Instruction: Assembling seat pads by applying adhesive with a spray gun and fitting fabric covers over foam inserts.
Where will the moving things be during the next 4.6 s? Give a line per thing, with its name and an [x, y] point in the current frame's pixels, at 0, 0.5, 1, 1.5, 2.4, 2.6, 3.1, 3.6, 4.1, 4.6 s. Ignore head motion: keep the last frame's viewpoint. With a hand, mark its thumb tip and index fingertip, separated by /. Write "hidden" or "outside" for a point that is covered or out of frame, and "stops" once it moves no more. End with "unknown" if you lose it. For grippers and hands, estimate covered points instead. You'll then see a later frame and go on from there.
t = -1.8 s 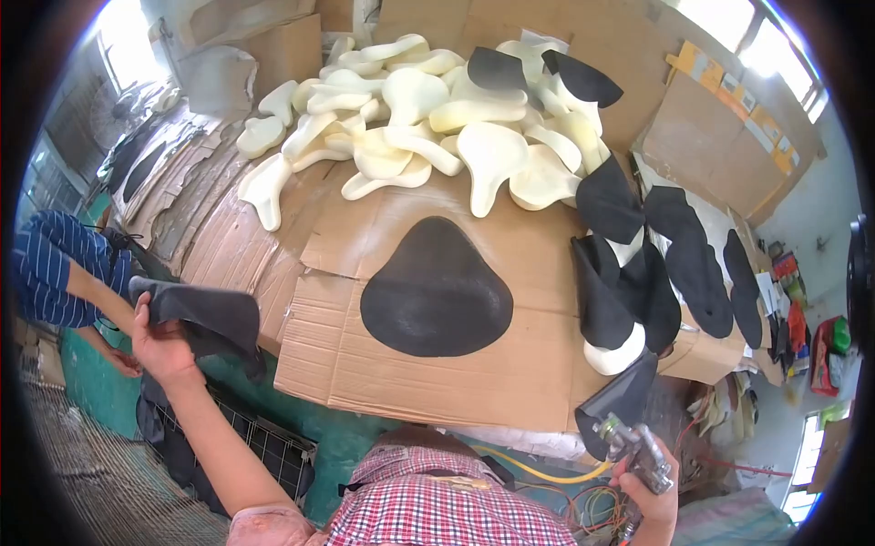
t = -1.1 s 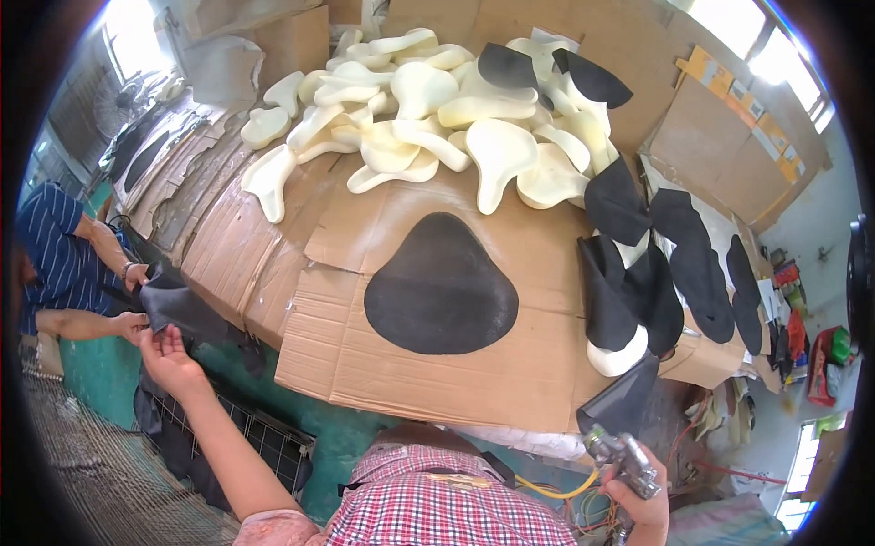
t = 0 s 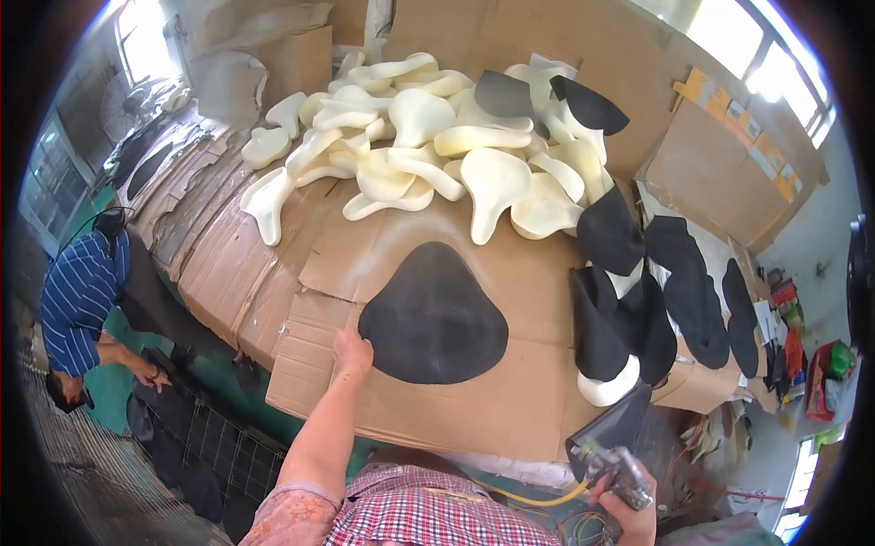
black seat cover: [433, 317] [431, 319] [332, 285] [279, 334] [247, 399] [247, 399] [247, 399] hidden hidden hidden
metal spray gun: [615, 472] [585, 444] [553, 357] hidden hidden hidden [432, 531] hidden hidden hidden
left hand: [359, 338]/[354, 336] [391, 340]/[377, 329] [325, 251]/[321, 226] [284, 356]/[270, 341] outside outside outside outside unknown
right hand: [600, 501]/[612, 456] [586, 453]/[589, 421] [542, 375]/[552, 339] [532, 344]/[540, 322] [387, 408]/[381, 388] [315, 528]/[295, 518] outside outside outside outside

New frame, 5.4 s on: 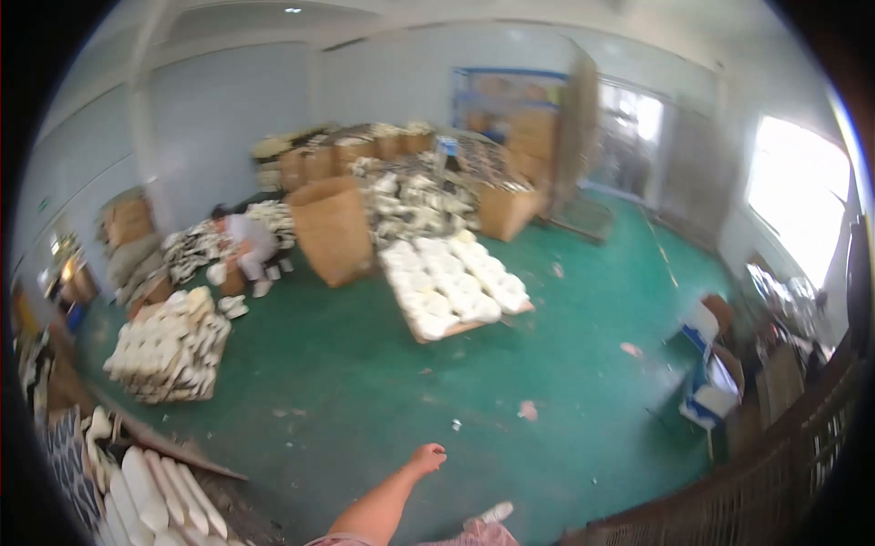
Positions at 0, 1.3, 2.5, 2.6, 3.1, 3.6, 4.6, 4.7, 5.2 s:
stack of matte black seat covers: hidden [717, 345] [707, 374] [706, 374] [705, 376] [707, 375] [705, 366] [703, 365] [695, 342]
left hand: [439, 457]/[438, 451] [649, 306]/[647, 308] [700, 373]/[701, 372] [700, 373]/[702, 373] [705, 374]/[700, 373] [708, 374]/[701, 373] [702, 376]/[696, 371] [699, 371]/[692, 366] [695, 329]/[688, 327]
right hand: outside [684, 392]/[682, 397] [704, 390]/[703, 394] [702, 391]/[702, 400] [702, 390]/[701, 406] [702, 387]/[702, 399] [693, 371]/[694, 376] [691, 368]/[693, 371] [691, 394]/[685, 407]

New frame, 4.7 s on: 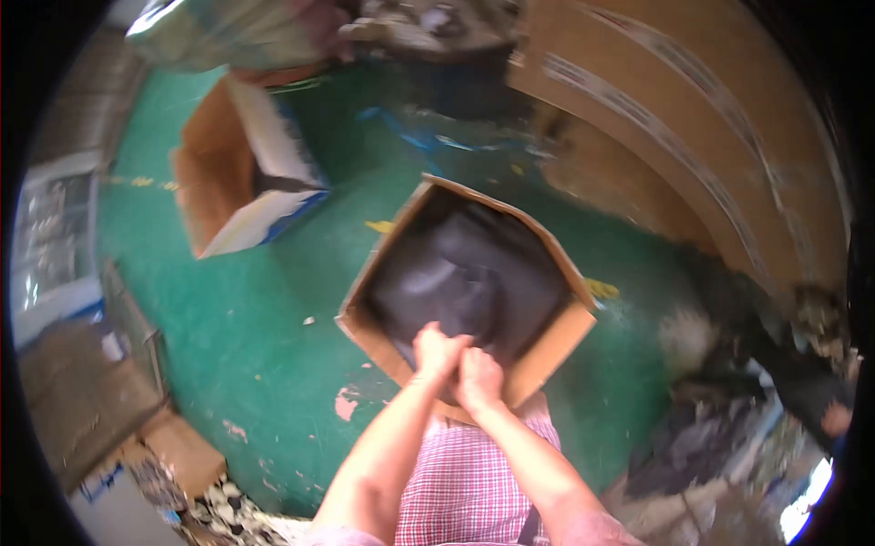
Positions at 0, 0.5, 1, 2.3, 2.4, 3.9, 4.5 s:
stack of matte black seat covers: [451, 293] [383, 362] [355, 411] [308, 489] [315, 492] outside outside
stack of glossy black seat covers: hidden [485, 285] [472, 284] outside outside outside outside
left hand: [468, 338]/[440, 328] [354, 405]/[336, 384] [313, 486]/[290, 451] [287, 519]/[275, 489] [289, 521]/[277, 492] outside outside
right hand: [455, 372]/[464, 358] [512, 344]/[528, 350] [499, 341]/[499, 333] outside outside outside outside

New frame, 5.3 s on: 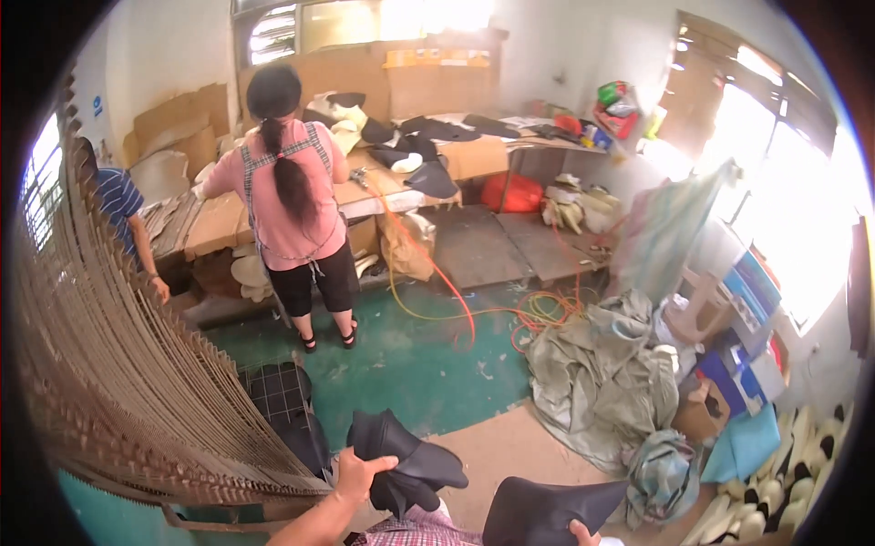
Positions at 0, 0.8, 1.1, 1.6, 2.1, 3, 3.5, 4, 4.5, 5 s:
stack of matte black seat covers: [403, 461] [411, 249] [397, 189] [384, 162] [387, 170] [384, 172] [385, 159] [390, 130] [377, 132] [346, 125]
stack of glossy black seat covers: [550, 511] [509, 252] [482, 217] [441, 138] [416, 168] [406, 189] [407, 192] [410, 187] [419, 199] [408, 197]
left hand: [394, 466]/[389, 448] [398, 247]/[390, 241] [388, 191]/[380, 189] [371, 158]/[356, 158] [379, 164]/[362, 166] [374, 164]/[358, 167] [377, 155]/[366, 155] [379, 124]/[370, 125] [364, 124]/[357, 126] [338, 120]/[332, 122]
right hand: [570, 525]/[579, 511] [524, 240]/[521, 241] [498, 204]/[499, 209] [453, 137]/[448, 140] [448, 164]/[443, 169] [433, 183]/[437, 184] [435, 188]/[435, 188] [434, 185]/[438, 187] [439, 196]/[444, 195] [442, 188]/[440, 189]

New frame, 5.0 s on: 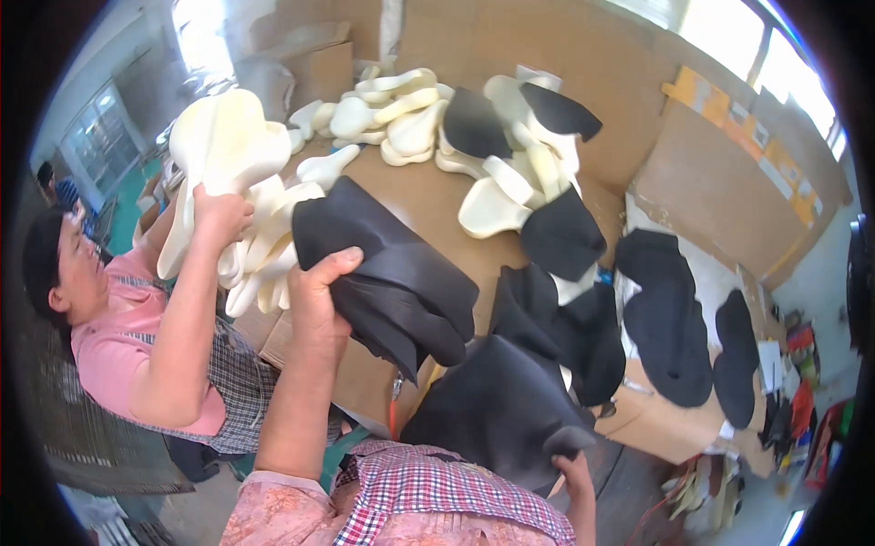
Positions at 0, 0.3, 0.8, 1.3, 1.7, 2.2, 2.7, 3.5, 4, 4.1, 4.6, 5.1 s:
stack of matte black seat covers: [387, 277] [380, 260] [391, 266] [363, 341] [358, 361] [378, 323] [390, 369] [399, 349] [376, 358] [389, 356] [374, 343] [351, 266]
stack of glossy black seat covers: [503, 412] [493, 358] stops
left hand: [352, 254]/[354, 235] [356, 240]/[354, 221] [321, 254]/[322, 214] [288, 360]/[275, 320] [279, 378]/[281, 348] [290, 377]/[300, 349] [332, 404]/[342, 397] [305, 395]/[315, 386] [279, 307]/[280, 310] [325, 376]/[322, 374] [334, 364]/[320, 351] [299, 290]/[290, 283]
right hand: [554, 460]/[564, 439] [570, 342]/[561, 334] [513, 289]/[474, 281] [497, 328]/[467, 332] [446, 366]/[443, 356] [470, 328]/[470, 311] [440, 344]/[446, 343] [434, 335]/[448, 334] [420, 338]/[444, 335] [438, 338]/[454, 334] [406, 339]/[412, 322] [391, 286]/[401, 279]

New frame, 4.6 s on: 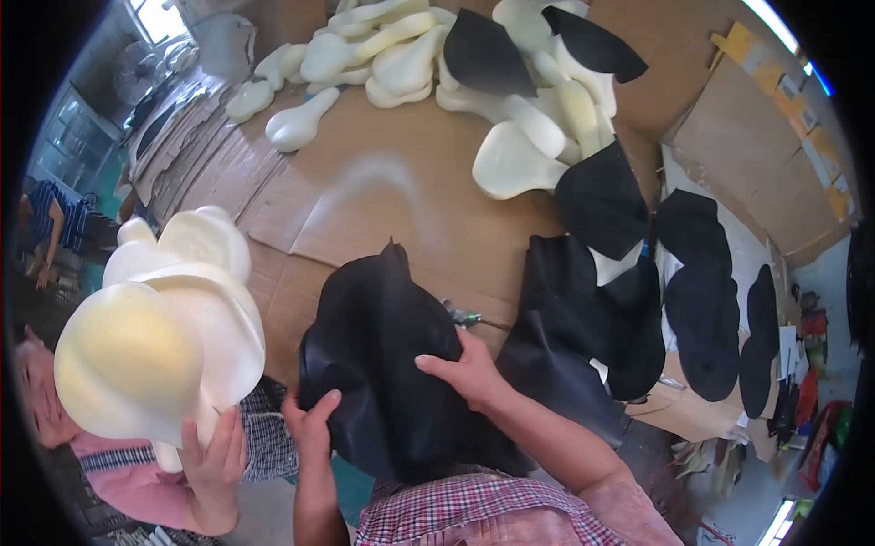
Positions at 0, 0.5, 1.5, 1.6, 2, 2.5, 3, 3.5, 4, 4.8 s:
stack of matte black seat covers: [386, 362] [345, 254] [352, 285] stops
stack of glossy black seat covers: [554, 396] [554, 396] [554, 396] [554, 396] [554, 396] [554, 396] [554, 396] [565, 446] [546, 446] [426, 530]
left hand: [341, 393]/[323, 373] [285, 296]/[273, 286] [319, 322]/[299, 306] [349, 329]/[334, 314] [323, 338]/[301, 347] [306, 335]/[301, 341] [457, 416]/[440, 383] [453, 449]/[439, 399] [460, 452]/[437, 395] [288, 241]/[356, 204]
right hand: [426, 362]/[430, 331] [399, 278]/[410, 261] [434, 279]/[447, 267] [492, 292]/[499, 274] [441, 318]/[457, 302] [448, 321]/[456, 308] [601, 457]/[614, 446] [570, 456]/[596, 440] [561, 450]/[585, 431] [356, 368]/[323, 336]

